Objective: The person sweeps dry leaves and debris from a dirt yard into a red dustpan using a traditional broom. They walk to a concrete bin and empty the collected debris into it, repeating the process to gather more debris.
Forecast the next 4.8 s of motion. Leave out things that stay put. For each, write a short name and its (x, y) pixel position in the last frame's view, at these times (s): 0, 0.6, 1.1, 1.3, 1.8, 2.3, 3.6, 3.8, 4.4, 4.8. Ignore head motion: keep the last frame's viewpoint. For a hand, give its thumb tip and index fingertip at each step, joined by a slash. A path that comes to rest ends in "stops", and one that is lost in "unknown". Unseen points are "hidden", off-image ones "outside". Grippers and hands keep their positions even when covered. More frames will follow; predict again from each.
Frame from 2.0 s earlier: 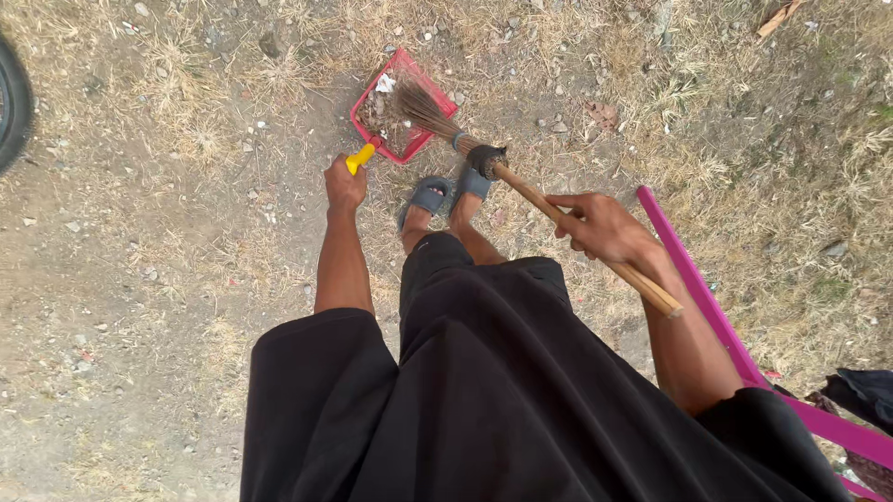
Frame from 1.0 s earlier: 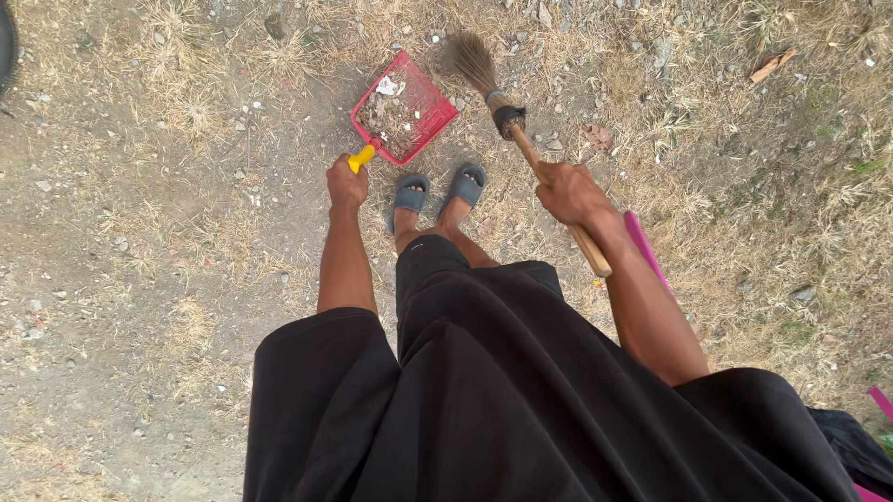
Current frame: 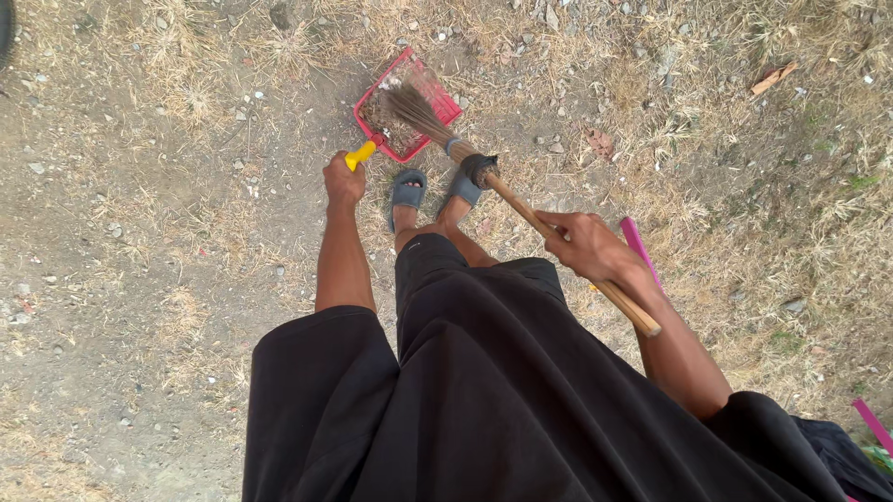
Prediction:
red dustpan with yellow handle: (405, 106) (387, 122) (260, 190) (208, 204) (164, 206) (184, 205) (157, 212) (155, 189) (101, 99) outside
stick broom with wooden handle: (512, 199) (495, 154) (354, 165) (303, 165) (212, 164) (198, 246) (155, 202) (162, 166) (147, 14) outside
left hand: (359, 162)/(346, 151) (330, 188)/(323, 184) (237, 264)/(232, 260) (179, 306)/(175, 302) (169, 270)/(164, 268) (199, 269)/(187, 268) (154, 265)/(149, 264) (146, 243)/(147, 246) (65, 159)/(62, 169) outside
right hand: (546, 240)/(537, 209) (529, 190)/(524, 164) (396, 188)/(388, 163) (345, 189)/(342, 165) (238, 183)/(243, 163) (224, 262)/(231, 240) (181, 223)/(189, 196) (191, 189)/(204, 166) (177, 41)/(196, 12) outside

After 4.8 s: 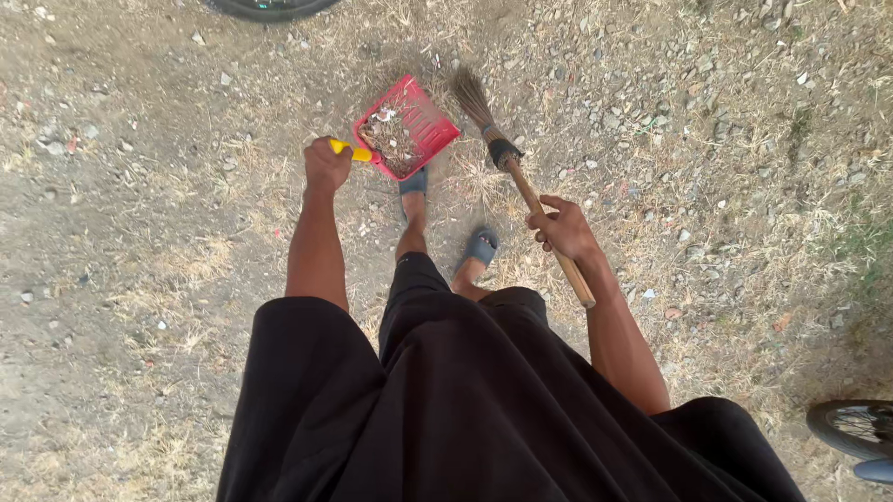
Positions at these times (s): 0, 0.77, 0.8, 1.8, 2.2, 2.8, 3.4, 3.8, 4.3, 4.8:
red dustpan with yellow handle: (403, 130) (373, 69) (375, 68) (370, 66) (384, 55) (515, 53) (706, 71) (774, 3) outside outside
stick broom with wooden handle: (522, 183) (461, 114) (464, 108) (438, 88) (481, 74) (640, 146) (830, 170) outside outside outside
left hand: (348, 145)/(336, 141) (328, 105)/(317, 98) (327, 106)/(317, 99) (323, 105)/(313, 98) (338, 75)/(330, 66) (462, 38)/(453, 24) (655, 24)/(649, 11) outside outside outside
right hand: (533, 215)/(545, 195) (485, 151)/(489, 133) (487, 147)/(493, 130) (456, 117)/(458, 104) (497, 106)/(500, 97) (646, 172)/(641, 164) (829, 202)/(818, 192) outside outside outside

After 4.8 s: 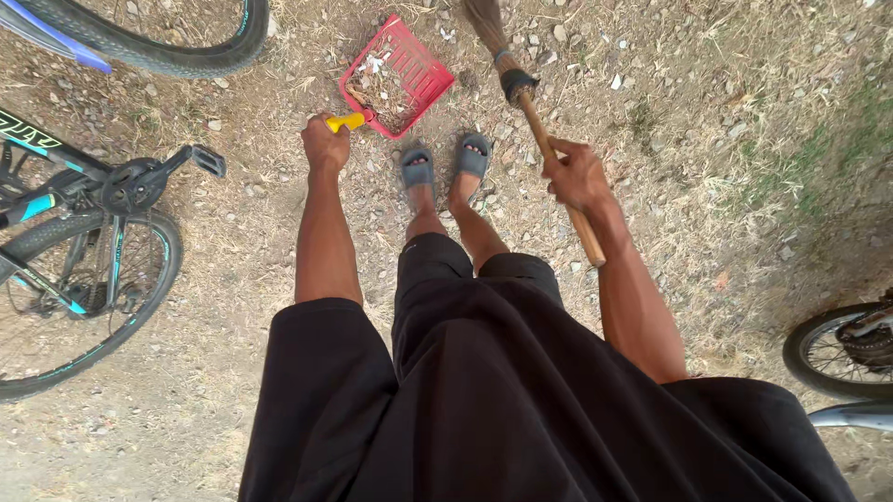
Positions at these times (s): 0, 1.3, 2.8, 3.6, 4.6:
red dustpan with yellow handle: (395, 78) outside outside outside outside
stick broom with wooden handle: (536, 125) (517, 18) outside outside outside
left hand: (344, 124)/(331, 115) (299, 69)/(289, 69) (243, 13)/(231, 10) outside outside
right hand: (548, 157)/(545, 144) (541, 57)/(543, 35) outside outside outside

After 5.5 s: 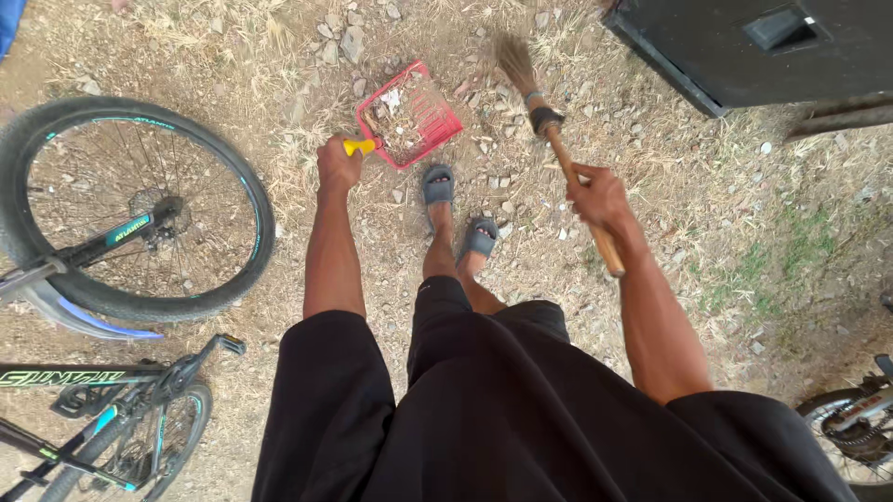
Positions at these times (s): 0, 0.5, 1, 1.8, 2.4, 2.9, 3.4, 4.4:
red dustpan with yellow handle: (407, 116) (400, 87) (393, 78) (421, 2) outside outside outside outside
stick broom with wooden handle: (561, 151) (537, 151) (513, 119) outside outside outside outside outside
left hand: (357, 148)/(349, 136) (344, 133)/(335, 126) (343, 116)/(331, 111) (360, 12)/(348, 10) outside outside outside outside
right hand: (568, 180)/(567, 167) (567, 189)/(564, 171) (542, 142)/(541, 134) outside outside outside outside outside

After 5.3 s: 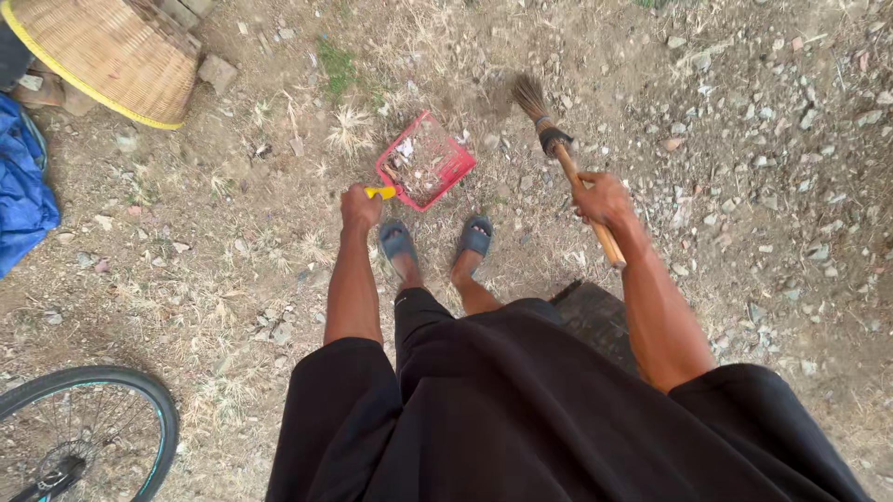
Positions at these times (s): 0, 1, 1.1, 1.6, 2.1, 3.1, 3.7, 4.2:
red dustpan with yellow handle: (423, 163) (427, 160) (429, 161) (484, 124) (599, 46) outside outside outside
stick broom with wooden handle: (568, 166) (515, 220) (524, 228) (629, 155) (718, 98) outside outside outside
left hand: (377, 191)/(367, 186) (387, 206)/(378, 203) (388, 202)/(379, 197) (442, 147)/(428, 148) (545, 33)/(526, 27) outside outside outside
right hand: (576, 187)/(574, 173) (531, 243)/(528, 226) (552, 253)/(542, 232) (645, 195)/(640, 176) (723, 126)/(720, 112) outside outside outside

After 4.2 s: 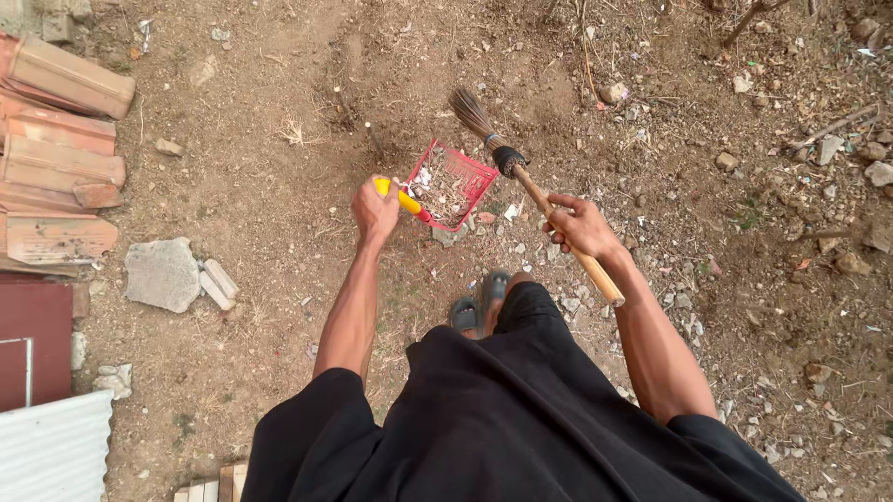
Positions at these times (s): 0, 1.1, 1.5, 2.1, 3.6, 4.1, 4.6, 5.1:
red dustpan with yellow handle: (448, 185) outside outside outside outside outside outside outside
stick broom with wooden handle: (533, 190) outside outside outside outside outside outside outside
left hand: (394, 181)/(389, 183) outside outside outside outside outside outside outside
right hand: (551, 216)/(550, 197) outside outside outside outside outside outside outside

